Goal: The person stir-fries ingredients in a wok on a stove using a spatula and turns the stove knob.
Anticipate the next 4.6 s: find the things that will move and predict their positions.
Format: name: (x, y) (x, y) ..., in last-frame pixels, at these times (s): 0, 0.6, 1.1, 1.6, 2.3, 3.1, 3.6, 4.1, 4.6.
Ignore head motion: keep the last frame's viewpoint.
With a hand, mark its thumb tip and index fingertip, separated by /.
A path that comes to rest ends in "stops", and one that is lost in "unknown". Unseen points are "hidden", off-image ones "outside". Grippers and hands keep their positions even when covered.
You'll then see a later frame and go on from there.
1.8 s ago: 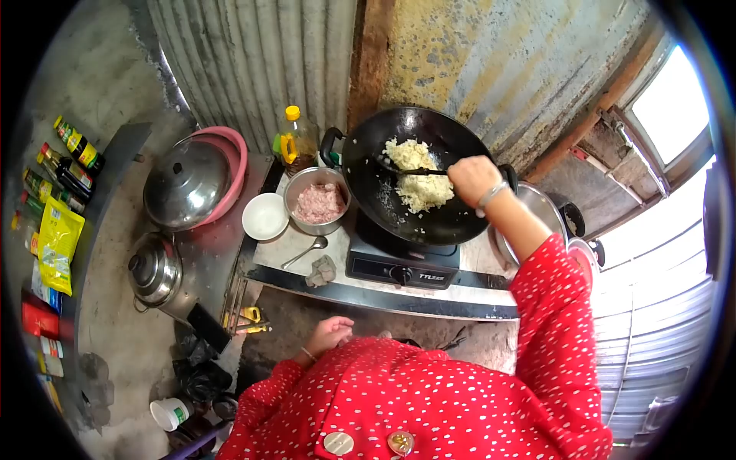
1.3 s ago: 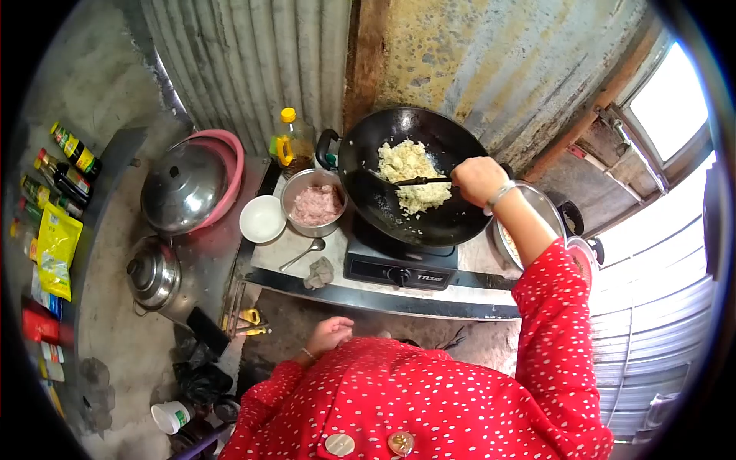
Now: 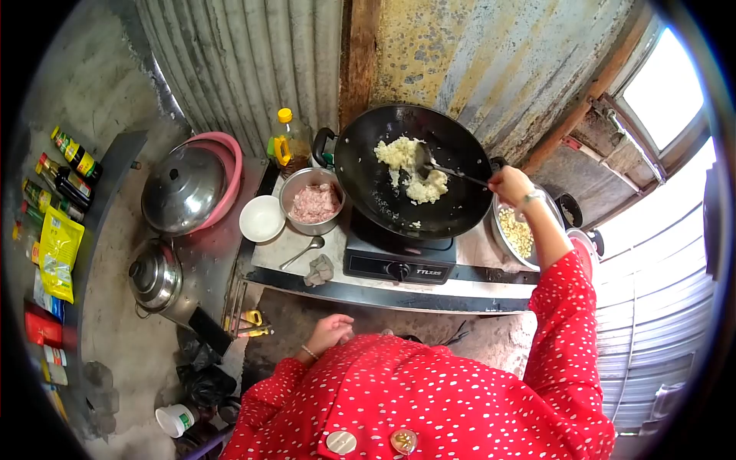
black-handled metal spatula: (449, 171) (441, 214) (437, 200) (457, 153) (453, 191) (442, 194) (456, 169) (445, 155) (440, 204)
right hand: (492, 186)/(492, 186) (474, 201)/(479, 202) (470, 192)/(471, 193) (498, 165)/(497, 164) (480, 210)/(485, 207) (489, 189)/(488, 189) (495, 172)/(495, 172) (483, 170)/(483, 171) (477, 222)/(475, 217)

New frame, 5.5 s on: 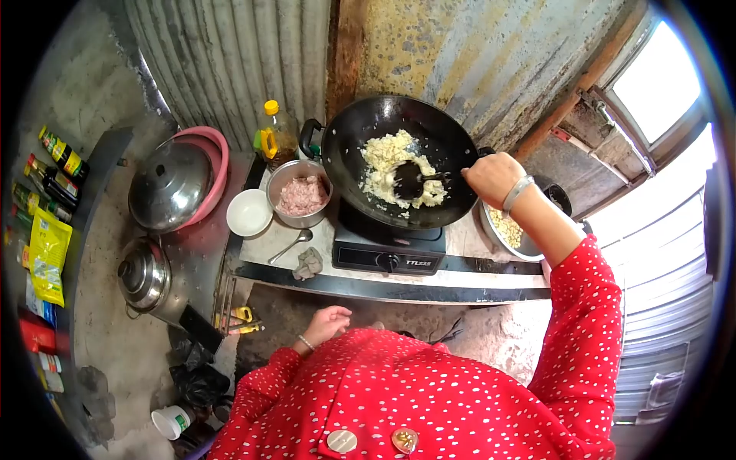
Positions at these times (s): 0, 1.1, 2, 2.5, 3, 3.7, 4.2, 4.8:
black-handled metal spatula: (436, 176) (434, 204) (438, 180) (409, 159) (423, 196) (452, 188) (444, 195) (437, 170)
right hand: (481, 182)/(482, 185) (480, 211)/(476, 211) (468, 183)/(467, 184) (457, 159)/(458, 158) (463, 210)/(467, 209) (502, 198)/(496, 198) (485, 212)/(482, 213) (462, 179)/(461, 178)

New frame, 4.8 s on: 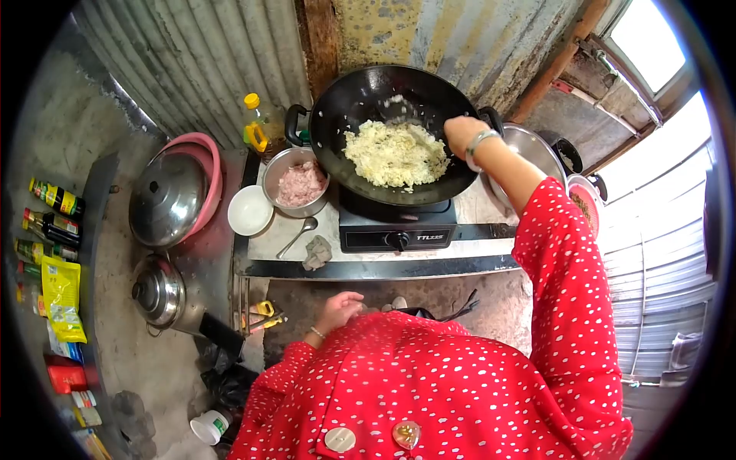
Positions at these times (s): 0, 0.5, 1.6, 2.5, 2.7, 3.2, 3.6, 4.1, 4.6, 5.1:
black-handled metal spatula: (435, 138) (424, 150) (451, 152) (447, 164) (461, 161) (412, 134) (428, 108) (450, 162) (461, 152) (455, 137)
right hand: (463, 145)/(462, 143) (465, 173)/(462, 170) (497, 164)/(495, 165) (500, 153)/(499, 152) (506, 129)/(505, 128) (452, 140)/(452, 141) (483, 126)/(481, 124) (485, 176)/(489, 175) (503, 118)/(501, 117) (481, 137)/(483, 139)

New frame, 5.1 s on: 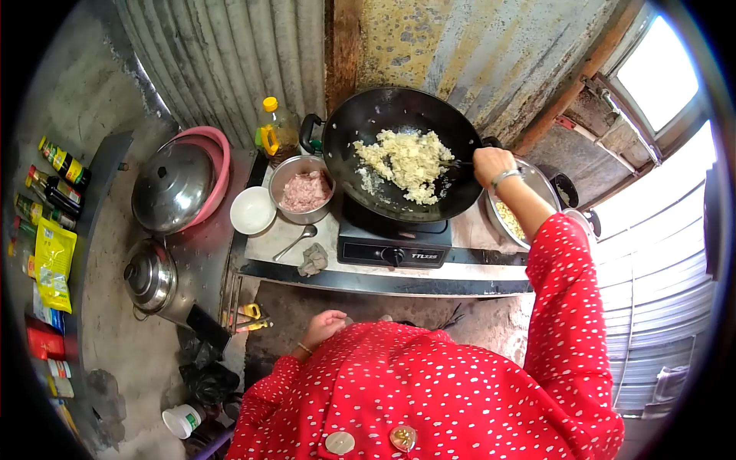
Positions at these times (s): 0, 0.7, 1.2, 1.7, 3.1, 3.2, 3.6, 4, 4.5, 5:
black-handled metal spatula: (458, 163) (445, 147) (440, 185) (449, 188) (449, 188) (449, 188) (449, 188) (449, 188) (449, 188) (448, 171)
left hand: (343, 323)/(346, 316) (357, 316)/(359, 310) (354, 318)/(357, 312) (354, 319)/(356, 312) stops
right hand: (483, 164)/(484, 166) (497, 185)/(487, 170) (475, 211)/(474, 208) (396, 268)/(409, 265) (389, 259)/(397, 264) (388, 258)/(398, 264) unknown

